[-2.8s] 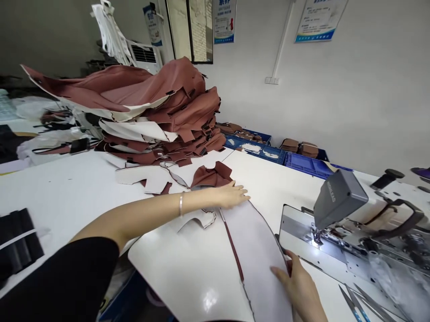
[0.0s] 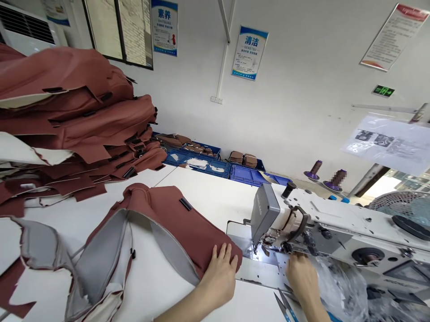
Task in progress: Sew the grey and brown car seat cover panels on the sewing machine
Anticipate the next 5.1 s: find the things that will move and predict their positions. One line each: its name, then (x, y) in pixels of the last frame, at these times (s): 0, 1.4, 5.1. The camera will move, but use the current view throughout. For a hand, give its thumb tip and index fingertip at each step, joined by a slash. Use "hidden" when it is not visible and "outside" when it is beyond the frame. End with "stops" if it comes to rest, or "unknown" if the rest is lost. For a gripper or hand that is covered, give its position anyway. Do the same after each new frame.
brown seat cover panel with grey backing: (173, 224) (184, 226) (212, 257)
left hand: (232, 282)/(236, 257) (234, 270)/(235, 263) (230, 304)/(233, 273)
right hand: (294, 263)/(289, 258) (283, 259)/(284, 269) unknown

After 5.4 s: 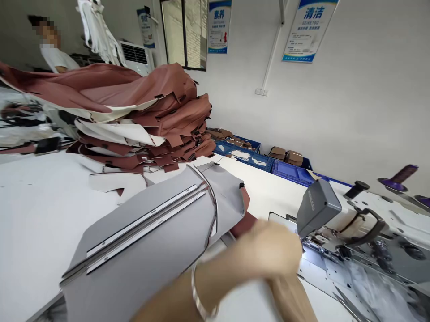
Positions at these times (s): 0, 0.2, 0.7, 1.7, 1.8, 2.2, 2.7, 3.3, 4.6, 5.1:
brown seat cover panel with grey backing: (252, 233) (251, 233) (255, 234) (269, 240) (270, 241) (272, 239) (285, 248) (282, 241) stops
grey seat cover panel with white strips: (155, 228) (158, 218) (175, 206) (170, 230) (169, 229) (171, 226) (177, 228) (182, 227) (181, 231) (182, 231)
left hand: (283, 254)/(282, 253) (257, 210)/(250, 203) (252, 200)/(259, 190) (256, 245)/(259, 221) (255, 243)/(256, 223) (261, 241)/(255, 223) (269, 256)/(275, 244) (266, 262)/(270, 263) (269, 263)/(269, 267) (271, 265)/(271, 255)

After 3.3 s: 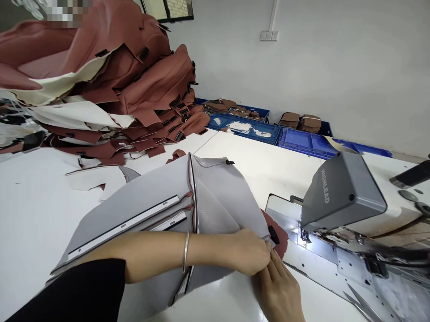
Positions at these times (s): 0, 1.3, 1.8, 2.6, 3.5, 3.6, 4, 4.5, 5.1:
brown seat cover panel with grey backing: (279, 236) (276, 231) (278, 234) (301, 245) (198, 165) (199, 165) (199, 166) (203, 166) (203, 166)
grey seat cover panel with white strips: (165, 219) (164, 223) (165, 224) (191, 228) (194, 228) (193, 229) (194, 229) (196, 227) (199, 227)
left hand: (257, 261)/(262, 260) (260, 262)/(260, 267) (263, 263)/(266, 249) (292, 262)/(295, 249) (297, 263)/(297, 263) (297, 262)/(297, 262) (298, 262)/(299, 263) (299, 259)/(303, 262) (301, 255)/(302, 257)
right hand: (268, 272)/(261, 259) (274, 250)/(270, 246) (280, 267)/(270, 252) (297, 293)/(285, 273) (301, 289)/(289, 273) (301, 290)/(289, 273) (301, 288)/(288, 273) (304, 288)/(291, 273) (302, 282)/(289, 267)

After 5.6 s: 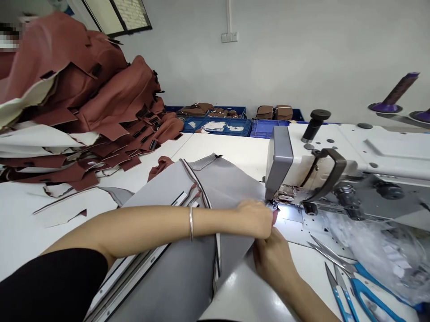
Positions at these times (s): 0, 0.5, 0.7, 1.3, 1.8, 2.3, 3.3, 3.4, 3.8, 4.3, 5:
brown seat cover panel with grey backing: (269, 224) (251, 272) (237, 282) (247, 271) (256, 258) (240, 267) (256, 264) (255, 266) (258, 265) (259, 247) (261, 254)
grey seat cover panel with white strips: (171, 246) (176, 239) (175, 242) (185, 233) (184, 231) (178, 248) (186, 246) (186, 250) (191, 237) (188, 239) (191, 246)
left hand: (264, 229)/(265, 226) (266, 245)/(266, 243) (263, 234)/(266, 232) (268, 236)/(269, 237) (272, 230)/(268, 229) (265, 235)/(262, 235) (272, 236)/(269, 226) (270, 237)/(268, 226) (273, 239)/(269, 235) (269, 224)/(268, 222) (275, 226)/(272, 220)
right hand: (255, 239)/(252, 238) (222, 292)/(221, 285) (253, 276)/(245, 256) (261, 265)/(253, 250) (272, 252)/(262, 240) (246, 257)/(247, 244) (270, 256)/(262, 242) (270, 258)/(262, 241) (272, 256)/(262, 243) (271, 251)/(264, 237) (274, 251)/(265, 238)

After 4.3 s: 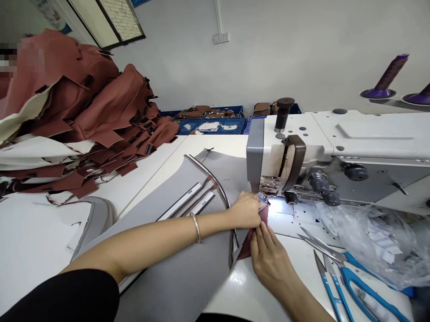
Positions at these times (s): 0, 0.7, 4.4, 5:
brown seat cover panel with grey backing: (249, 241) (250, 249) (243, 274) (243, 275)
grey seat cover panel with white strips: (178, 237) (181, 243) (179, 248) (189, 248)
left hand: (259, 218)/(259, 217) (265, 221)/(263, 215) (259, 235)/(267, 227) (258, 233)/(273, 229)
right hand: (260, 246)/(253, 232) (263, 244)/(254, 232) (260, 253)/(251, 239) (260, 252)/(252, 241)

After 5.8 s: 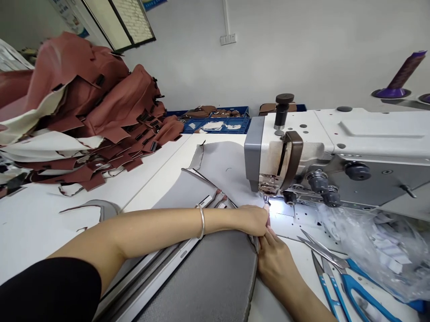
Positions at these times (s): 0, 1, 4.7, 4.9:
brown seat cover panel with grey backing: (266, 225) (265, 220) (252, 272) (256, 262)
grey seat cover panel with white strips: (191, 243) (191, 254) (211, 221) (213, 219)
left hand: (263, 232)/(267, 223) (263, 234)/(266, 219) (242, 257)/(260, 235) (245, 261)/(260, 228)
right hand: (259, 244)/(249, 231) (251, 255)/(240, 246) outside/(234, 318) (247, 285)/(240, 265)

